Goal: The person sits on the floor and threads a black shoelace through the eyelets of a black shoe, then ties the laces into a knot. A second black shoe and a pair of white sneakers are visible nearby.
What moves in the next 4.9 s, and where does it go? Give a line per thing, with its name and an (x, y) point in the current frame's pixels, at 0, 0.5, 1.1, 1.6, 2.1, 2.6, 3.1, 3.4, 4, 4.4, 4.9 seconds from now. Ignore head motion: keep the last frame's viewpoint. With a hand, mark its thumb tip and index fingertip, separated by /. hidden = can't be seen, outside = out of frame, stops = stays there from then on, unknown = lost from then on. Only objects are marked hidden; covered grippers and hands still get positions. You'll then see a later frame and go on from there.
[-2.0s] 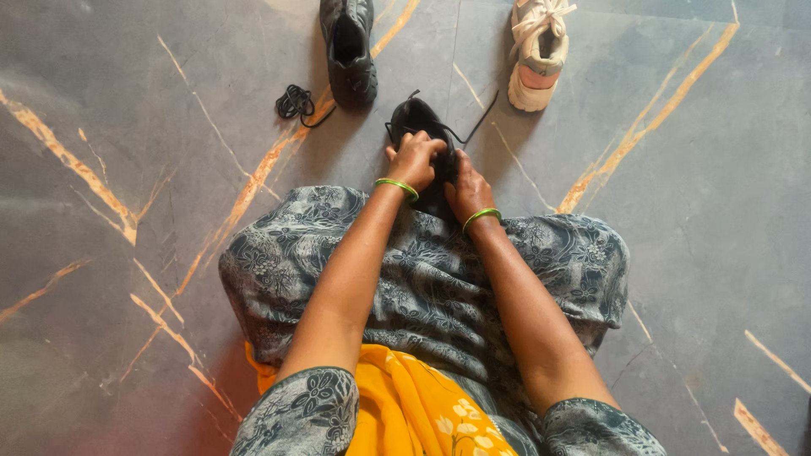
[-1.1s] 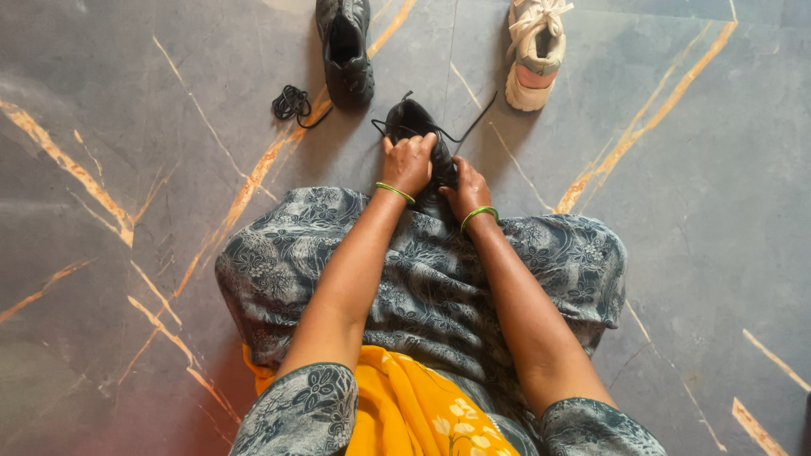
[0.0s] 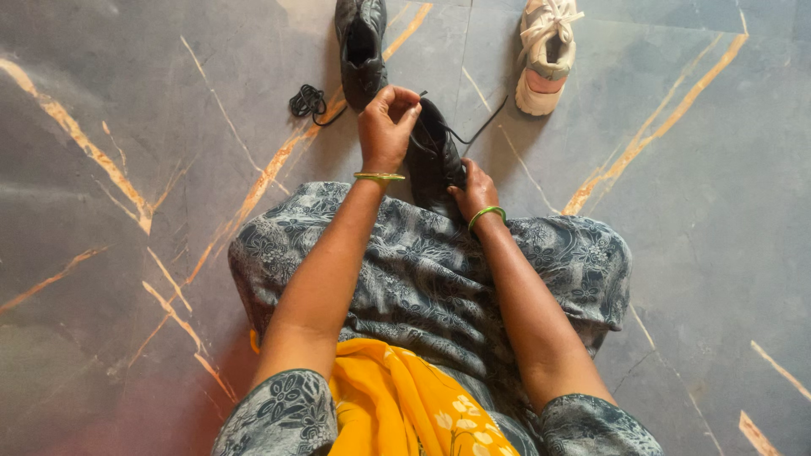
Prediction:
black shoelace: (437, 144) (442, 163) (438, 181) (422, 191) (430, 178) (403, 210) (407, 201) (410, 201) (439, 177) stops
left hand: (418, 104)/(416, 101) (431, 188)/(429, 184) (422, 250)/(419, 246) (388, 254)/(383, 243) (396, 257)/(392, 245) (330, 164)/(327, 159) (343, 111)/(323, 95) (366, 117)/(364, 115) (425, 174)/(420, 176) (428, 180)/(423, 183) (431, 180)/(426, 183)
right hand: (451, 190)/(463, 160) (450, 189)/(462, 159) (448, 188)/(461, 158) (443, 186)/(464, 155) (418, 221)/(413, 200) (435, 229)/(433, 221) (431, 236)/(435, 230) (432, 233)/(438, 229) (456, 202)/(454, 196) stops

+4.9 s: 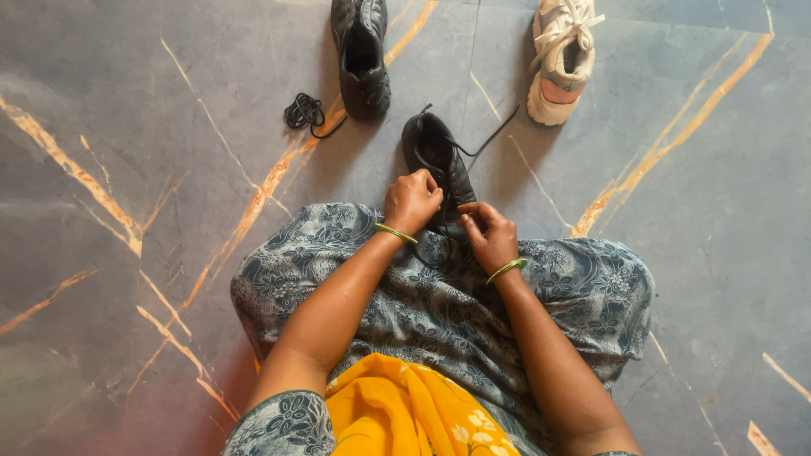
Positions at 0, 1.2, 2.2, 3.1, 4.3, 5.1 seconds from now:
black shoelace: (447, 187) (453, 173) (452, 168) (445, 174) (459, 150) (445, 167)
left hand: (440, 189)/(433, 191) (446, 184)/(442, 166) (442, 187)/(435, 175) stops
right hand: (464, 216)/(461, 208) (463, 217)/(460, 210) (462, 191)/(459, 185) (447, 183)/(440, 177) (484, 137)/(483, 125) (450, 175)/(444, 173)

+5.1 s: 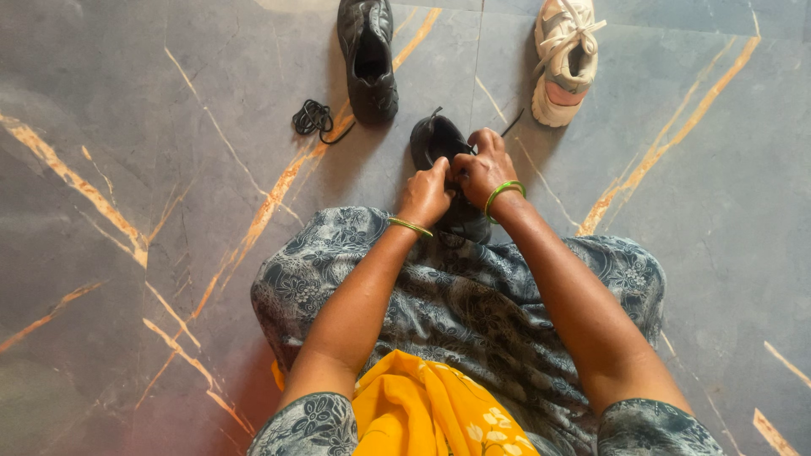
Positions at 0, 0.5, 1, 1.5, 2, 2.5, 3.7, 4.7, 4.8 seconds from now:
black shoelace: (456, 168) (473, 150) (484, 146) (468, 155) (457, 169) (464, 155) (470, 144) (466, 163) (467, 163)
right hand: (461, 176)/(456, 174) (487, 133)/(488, 129) (533, 102)/(536, 97) (474, 161)/(470, 150) (463, 186)/(456, 177) (472, 160)/(470, 155) (487, 147)/(489, 128) (461, 173)/(468, 148) (462, 173)/(468, 151)

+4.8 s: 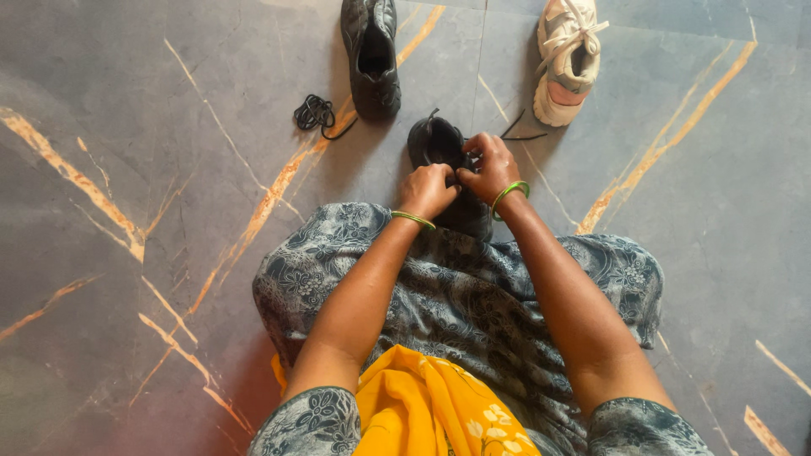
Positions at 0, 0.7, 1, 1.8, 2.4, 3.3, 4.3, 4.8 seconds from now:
black shoelace: (466, 161) (468, 145) (474, 178) (483, 178) (461, 178) (460, 167) stops
left hand: (458, 187)/(453, 178) (447, 156)/(442, 158) (444, 154)/(439, 157) (457, 184)/(452, 172) (453, 184)/(451, 179) (456, 185)/(452, 181) stops
right hand: (462, 171)/(468, 149) (498, 154)/(498, 150) (522, 185)/(522, 180) (528, 171)/(527, 166) (471, 189)/(468, 181) (458, 186)/(457, 183) stops

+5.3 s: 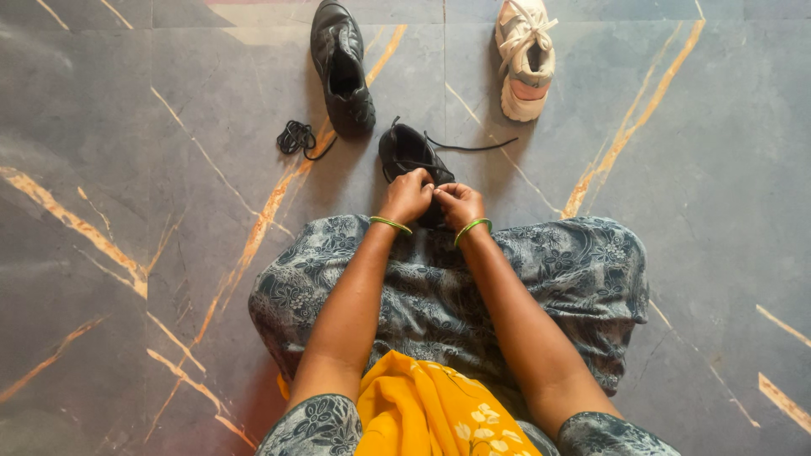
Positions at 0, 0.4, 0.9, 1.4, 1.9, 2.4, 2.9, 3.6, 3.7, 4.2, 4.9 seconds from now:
black shoelace: (432, 171) (430, 172) (430, 173) (430, 176) (429, 186) (439, 208) (488, 217) (473, 180) (472, 179) (468, 162) (455, 141)
left hand: (432, 183)/(430, 181) (428, 183)/(427, 181) (426, 184)/(426, 186) (426, 182)/(426, 185) (426, 180)/(426, 180) (423, 181)/(424, 179) (421, 183)/(421, 182) (413, 203)/(426, 188) (412, 204)/(426, 189) (412, 206)/(429, 191) (430, 198)/(425, 187)
right hand: (434, 188)/(437, 189) (436, 198)/(443, 194) (433, 198)/(438, 195) (433, 201)/(443, 198) (425, 219)/(430, 216) (461, 266)/(464, 261) (556, 251)/(560, 242) (561, 165)/(565, 162) (559, 160)/(563, 157) (547, 120)/(552, 119) (544, 99)/(549, 91)

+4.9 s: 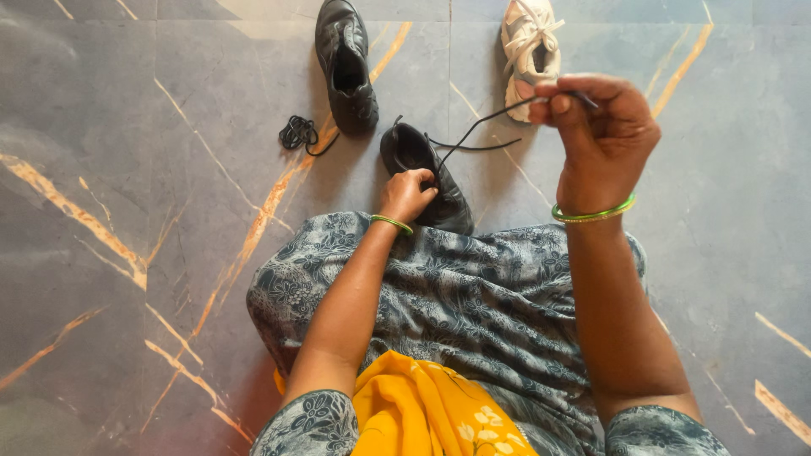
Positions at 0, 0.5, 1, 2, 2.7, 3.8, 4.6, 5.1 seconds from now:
black shoelace: (468, 133) (479, 180) (458, 175) (454, 172) (449, 175) (439, 160) (413, 146) (409, 146)
left hand: (436, 192)/(431, 181) (437, 191)/(432, 183) (436, 196)/(435, 187) (436, 196)/(435, 190) (435, 186)/(432, 179) (433, 172)/(428, 170) (380, 125)/(378, 128) (360, 118)/(362, 118)
right hand: (560, 92)/(566, 83) (527, 156)/(531, 155) (473, 182)/(476, 179) (462, 180)/(465, 179) (458, 183)/(457, 180) (447, 204)/(455, 179) (449, 203)/(459, 182) (450, 202)/(462, 176)

